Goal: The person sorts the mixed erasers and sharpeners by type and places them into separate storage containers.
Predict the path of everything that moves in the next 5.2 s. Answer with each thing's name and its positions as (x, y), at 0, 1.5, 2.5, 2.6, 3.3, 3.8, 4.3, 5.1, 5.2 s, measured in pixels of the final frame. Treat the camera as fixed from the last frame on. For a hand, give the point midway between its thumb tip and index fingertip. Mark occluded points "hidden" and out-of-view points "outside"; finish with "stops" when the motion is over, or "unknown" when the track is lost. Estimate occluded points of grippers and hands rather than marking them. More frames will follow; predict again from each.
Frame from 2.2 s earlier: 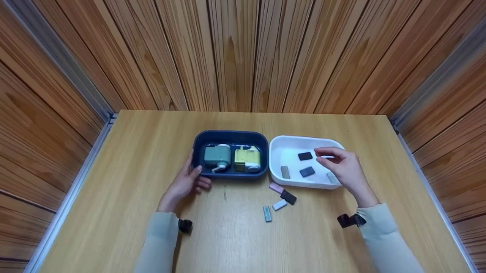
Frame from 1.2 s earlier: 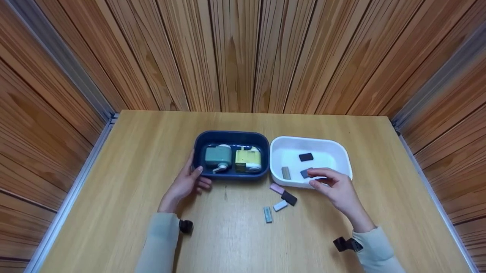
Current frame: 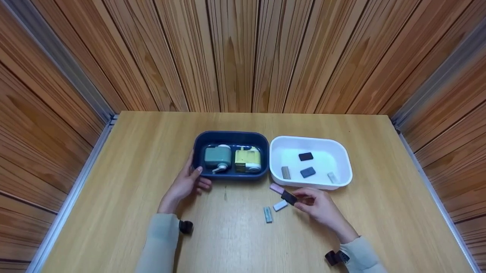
black eraser: (289, 198) (289, 202) (292, 201) (292, 201) (294, 199) (297, 196) (303, 189) (308, 186) (309, 185)
right hand: (297, 200) (292, 205) (296, 203) (296, 203) (297, 201) (301, 198) (307, 192) (312, 189) (312, 187)

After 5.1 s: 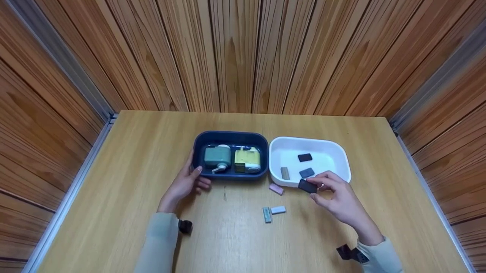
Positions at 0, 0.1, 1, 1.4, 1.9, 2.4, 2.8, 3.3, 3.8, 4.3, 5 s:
black eraser: (308, 187) (308, 186) (303, 157) (299, 146) (298, 144) (293, 156) stops
right hand: (311, 189) (312, 188) (308, 159) (304, 149) (302, 146) (305, 147) (306, 149) (307, 150) (309, 152) (307, 157) (303, 174)

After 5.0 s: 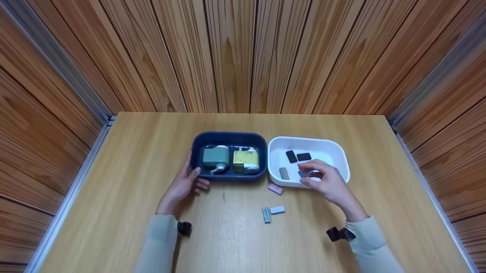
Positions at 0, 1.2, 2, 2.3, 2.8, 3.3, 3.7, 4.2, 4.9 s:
white eraser: (277, 210) (277, 210) (277, 210) (278, 210) (278, 210) (278, 210) (279, 209) (280, 206) (284, 201)
right hand: (302, 174) (286, 204) (282, 209) (282, 210) (281, 211) (282, 211) (283, 211) (285, 208) (288, 202)

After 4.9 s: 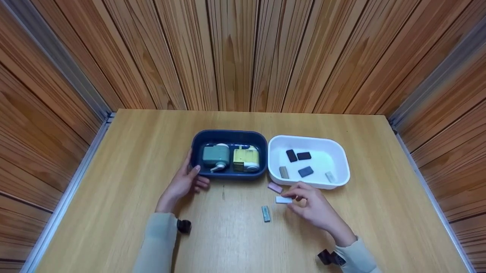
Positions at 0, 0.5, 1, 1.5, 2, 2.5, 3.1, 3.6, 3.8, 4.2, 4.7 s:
white eraser: (284, 200) (291, 193) (296, 190) (300, 185) (309, 177) (322, 172) (334, 170) (334, 151) (333, 144) stops
right hand: (288, 201) (295, 195) (298, 192) (303, 188) (312, 178) (326, 173) (338, 171) (338, 153) (338, 146) stops

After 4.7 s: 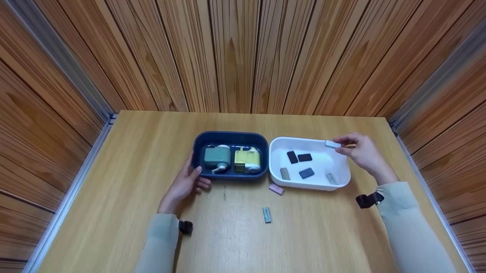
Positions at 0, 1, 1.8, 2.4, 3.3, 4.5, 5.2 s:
white eraser: (333, 144) (318, 166) stops
right hand: (339, 146) (339, 149) (335, 154) (322, 169) (293, 196) (271, 213) (268, 216)

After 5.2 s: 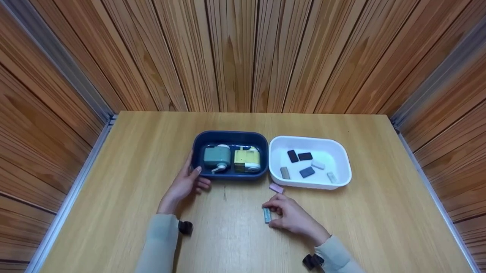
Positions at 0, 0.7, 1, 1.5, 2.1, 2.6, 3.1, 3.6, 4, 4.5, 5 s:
teal patterned eraser: (267, 215) (268, 216) (268, 215) (270, 212) (279, 205) (284, 201) (287, 199) (290, 195) (293, 189) (294, 169) (290, 157)
right hand: (269, 215) (269, 217) (270, 216) (272, 214) (281, 206) (285, 202) (287, 200) (291, 196) (294, 190) (295, 172) (293, 158)

